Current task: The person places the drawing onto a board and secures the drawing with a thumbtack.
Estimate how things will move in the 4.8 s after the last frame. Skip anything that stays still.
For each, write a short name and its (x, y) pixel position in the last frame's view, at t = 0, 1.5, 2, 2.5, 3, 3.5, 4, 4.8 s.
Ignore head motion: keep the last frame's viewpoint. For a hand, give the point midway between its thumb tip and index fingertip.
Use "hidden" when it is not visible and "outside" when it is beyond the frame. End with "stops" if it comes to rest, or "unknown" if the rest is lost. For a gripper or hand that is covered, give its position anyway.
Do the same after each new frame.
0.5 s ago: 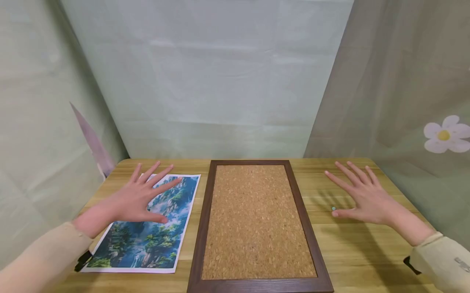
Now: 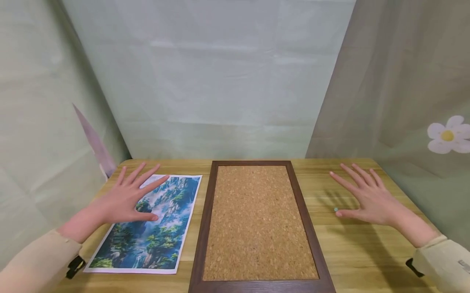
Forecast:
left hand: (154, 198) (124, 202) (121, 210) (119, 215) (118, 218) (116, 217) stops

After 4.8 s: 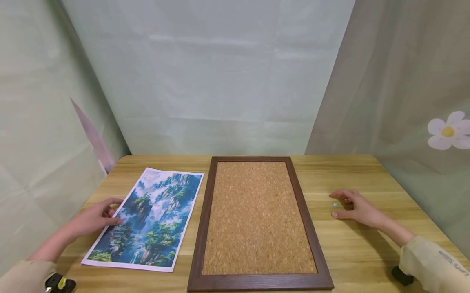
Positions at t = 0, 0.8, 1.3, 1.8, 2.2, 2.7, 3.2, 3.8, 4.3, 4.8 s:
mountain landscape drawing: (151, 215) (151, 216) (151, 211) (151, 206) (151, 202) (154, 201) (157, 201) stops
right hand: (324, 206) (325, 206) (325, 206) (324, 207) (314, 224) (288, 226) (270, 216) (253, 205) (246, 204) (238, 205)

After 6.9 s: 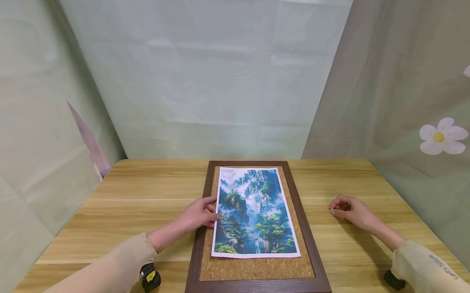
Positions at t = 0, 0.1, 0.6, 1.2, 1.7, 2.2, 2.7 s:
small teal thumbtack: (330, 209) (330, 209) (331, 208) (329, 207) (315, 195) (288, 175) (266, 165)
right hand: (323, 210) (323, 211) (324, 212) (323, 210) (308, 196) (282, 178) (261, 167)

